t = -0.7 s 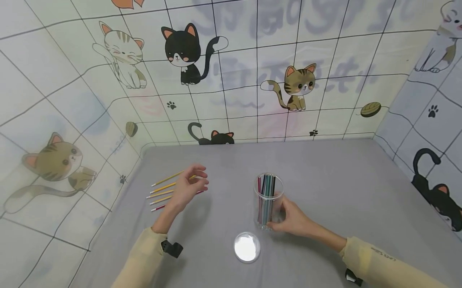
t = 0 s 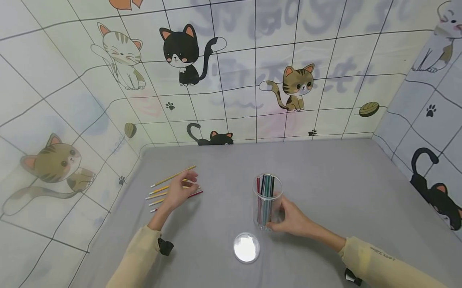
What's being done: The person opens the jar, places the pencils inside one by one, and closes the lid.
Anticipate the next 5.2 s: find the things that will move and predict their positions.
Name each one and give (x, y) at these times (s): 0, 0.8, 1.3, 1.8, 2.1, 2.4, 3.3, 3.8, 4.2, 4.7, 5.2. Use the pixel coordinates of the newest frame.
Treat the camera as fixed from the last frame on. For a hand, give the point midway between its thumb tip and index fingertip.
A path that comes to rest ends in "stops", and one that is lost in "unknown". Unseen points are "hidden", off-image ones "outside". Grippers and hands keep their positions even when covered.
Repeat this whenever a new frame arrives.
red pencil: (177, 202) (177, 202) (177, 202) (177, 202) (177, 204) (177, 203) (197, 190) (211, 181) (218, 172) (223, 158) (238, 159)
left hand: (201, 182) (199, 186) (200, 189) (200, 192) (200, 194) (200, 191) (210, 172) (214, 159) (214, 148) (206, 135) (219, 139)

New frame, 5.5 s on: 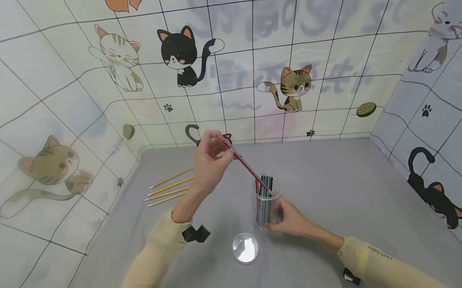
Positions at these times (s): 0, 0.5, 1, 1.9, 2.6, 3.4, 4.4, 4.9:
red pencil: (248, 168) (258, 177) (258, 183) (265, 208) stops
left hand: (231, 147) (247, 162) (249, 168) (254, 176) (219, 179) (200, 183) (197, 186) (198, 188)

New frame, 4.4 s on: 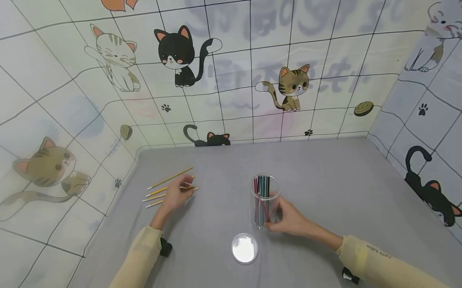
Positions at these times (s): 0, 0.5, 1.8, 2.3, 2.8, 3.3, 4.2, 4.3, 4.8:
yellow pencil: (172, 198) (172, 198) (181, 196) (190, 190) (203, 180) (211, 171) (233, 164) (238, 166) (252, 177)
left hand: (196, 186) (197, 188) (200, 184) (203, 172) (206, 161) (203, 153) (216, 147) (220, 149) (238, 163)

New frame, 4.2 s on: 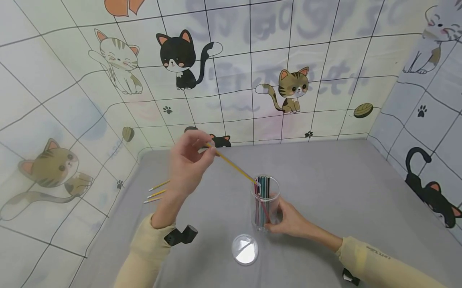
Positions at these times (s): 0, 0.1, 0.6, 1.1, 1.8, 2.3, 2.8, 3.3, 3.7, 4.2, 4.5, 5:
yellow pencil: (233, 165) (238, 166) (252, 178) (257, 188) (265, 207) stops
left hand: (216, 148) (220, 150) (238, 163) (250, 179) (228, 179) (201, 182) (197, 183) (194, 182) (192, 183) stops

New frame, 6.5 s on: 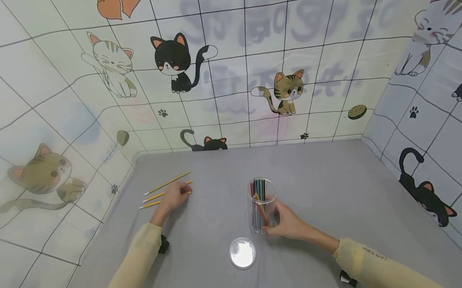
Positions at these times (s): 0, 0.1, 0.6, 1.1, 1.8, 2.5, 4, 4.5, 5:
yellow pencil: (166, 200) (166, 200) (167, 200) (175, 198) (186, 194) (201, 187) (219, 167) (232, 167) (246, 178)
left hand: (191, 194) (191, 193) (191, 187) (194, 182) (202, 174) (208, 165) (200, 147) (212, 151) (232, 167)

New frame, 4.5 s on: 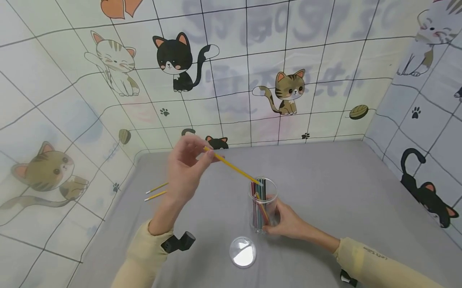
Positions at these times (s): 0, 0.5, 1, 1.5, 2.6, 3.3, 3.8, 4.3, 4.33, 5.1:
yellow pencil: (233, 166) (247, 177) (256, 190) (254, 195) (263, 205) stops
left hand: (213, 150) (233, 165) (247, 182) (246, 186) (196, 182) (191, 179) stops

